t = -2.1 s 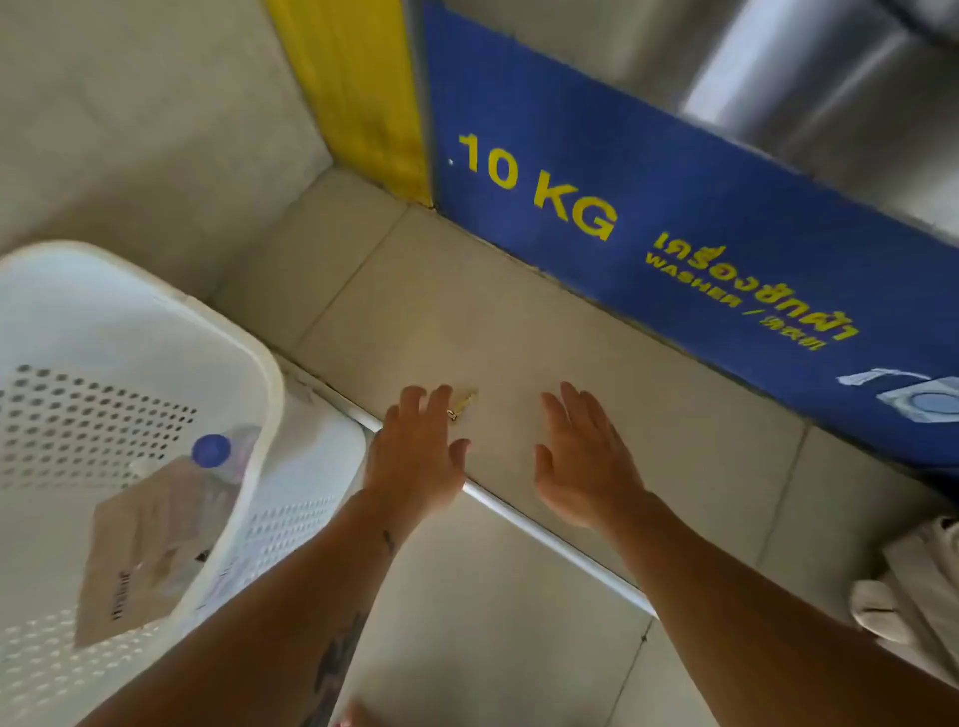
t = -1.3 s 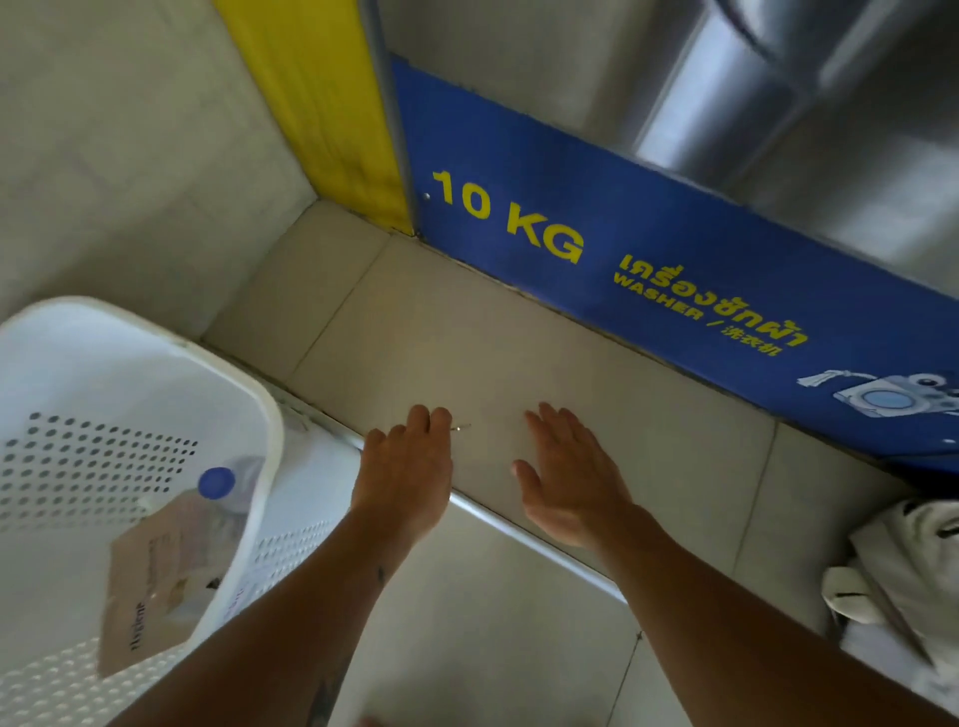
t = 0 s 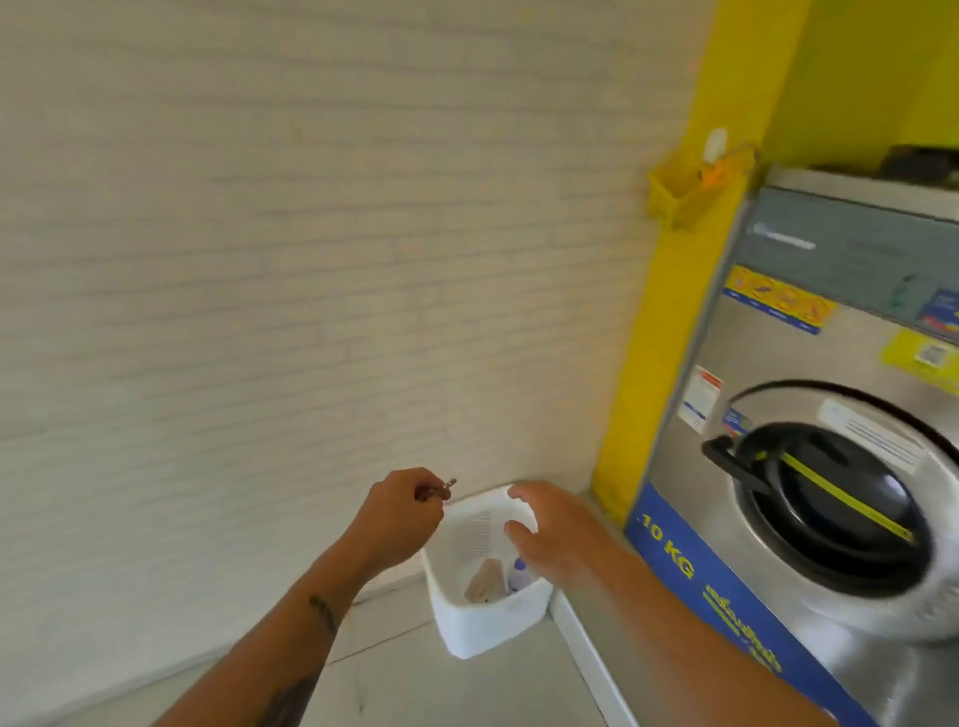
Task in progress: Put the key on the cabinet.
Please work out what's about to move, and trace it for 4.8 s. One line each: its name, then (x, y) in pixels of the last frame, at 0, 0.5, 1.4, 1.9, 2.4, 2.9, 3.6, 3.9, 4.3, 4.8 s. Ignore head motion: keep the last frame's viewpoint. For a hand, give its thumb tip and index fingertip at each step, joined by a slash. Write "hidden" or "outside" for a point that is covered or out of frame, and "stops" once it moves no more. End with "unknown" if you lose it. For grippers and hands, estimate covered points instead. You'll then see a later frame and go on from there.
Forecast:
small bunch of metal keys: (442, 489) outside hidden hidden hidden hidden hidden hidden hidden hidden
left hand: (417, 501)/(439, 500) outside unknown
right hand: (497, 517)/(496, 484) outside unknown

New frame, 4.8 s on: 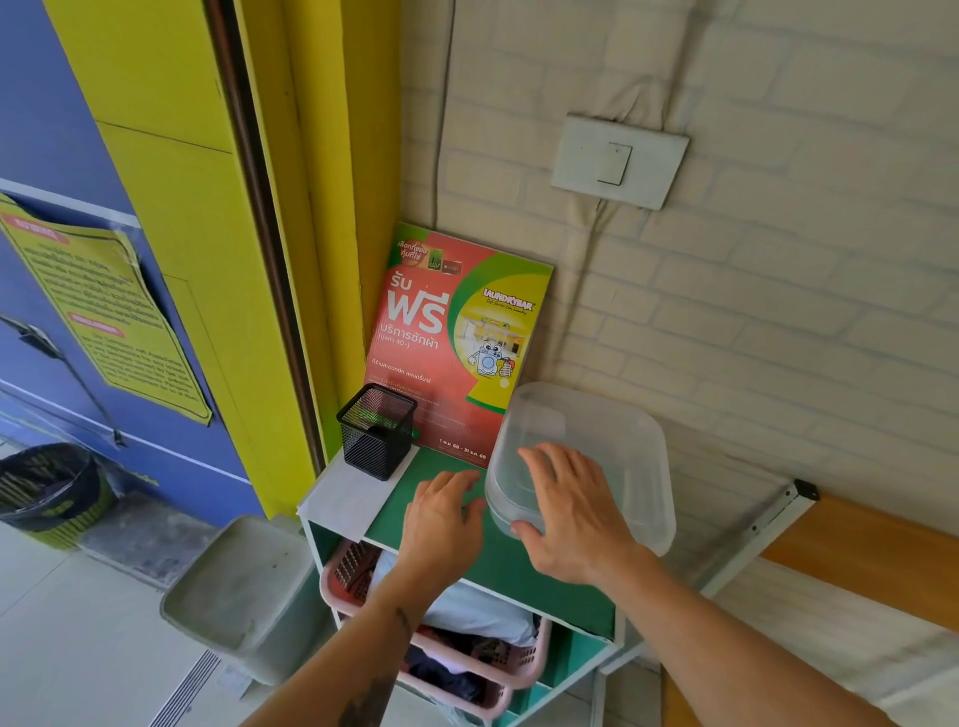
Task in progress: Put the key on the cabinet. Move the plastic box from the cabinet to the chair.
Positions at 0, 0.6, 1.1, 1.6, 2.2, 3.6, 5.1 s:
clear plastic box lid: (584, 457) (584, 457) (584, 457) (584, 457) (579, 458) (795, 564) outside
left hand: (478, 500)/(479, 476) (486, 498)/(487, 469) (488, 496)/(492, 473) (474, 492)/(487, 468) (524, 458)/(514, 415) (784, 578)/(759, 504) outside
right hand: (514, 522)/(527, 451) (514, 519)/(534, 468) (516, 516)/(532, 462) (516, 506)/(530, 454) (625, 475)/(656, 443) (863, 621)/(900, 584) outside

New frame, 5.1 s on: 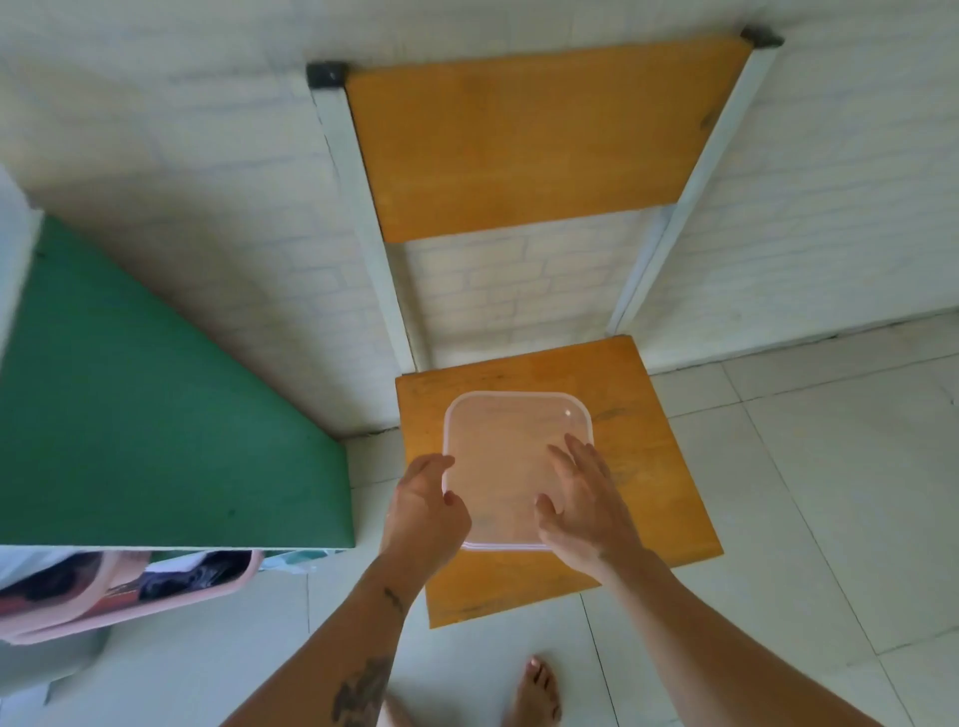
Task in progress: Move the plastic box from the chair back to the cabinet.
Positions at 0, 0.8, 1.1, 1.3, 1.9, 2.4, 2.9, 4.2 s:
clear plastic box lid: (517, 468) (486, 470) stops
left hand: (447, 490)/(454, 451) outside outside outside outside outside outside outside
right hand: (536, 492)/(552, 438) outside/(50, 245) outside outside outside outside outside outside

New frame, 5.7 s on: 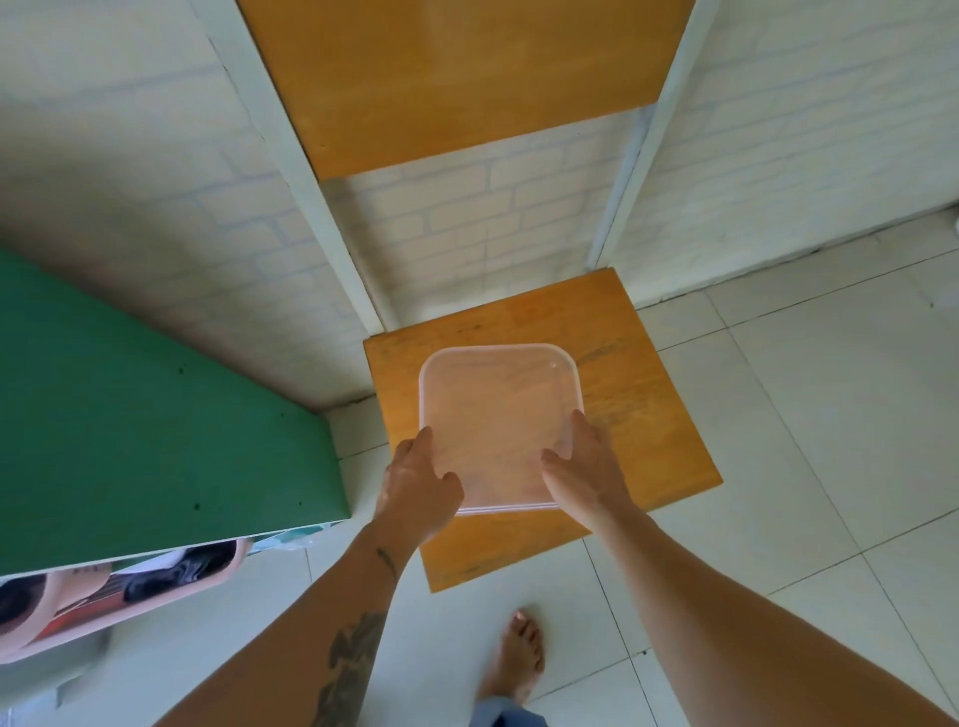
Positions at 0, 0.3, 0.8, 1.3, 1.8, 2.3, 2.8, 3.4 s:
clear plastic box lid: (501, 427) (469, 382) outside hidden outside outside outside outside
left hand: (446, 472)/(433, 427) (385, 445)/(363, 382) unknown
right hand: (541, 449)/(559, 416) (522, 409)/(559, 368) (56, 156)/outside unknown

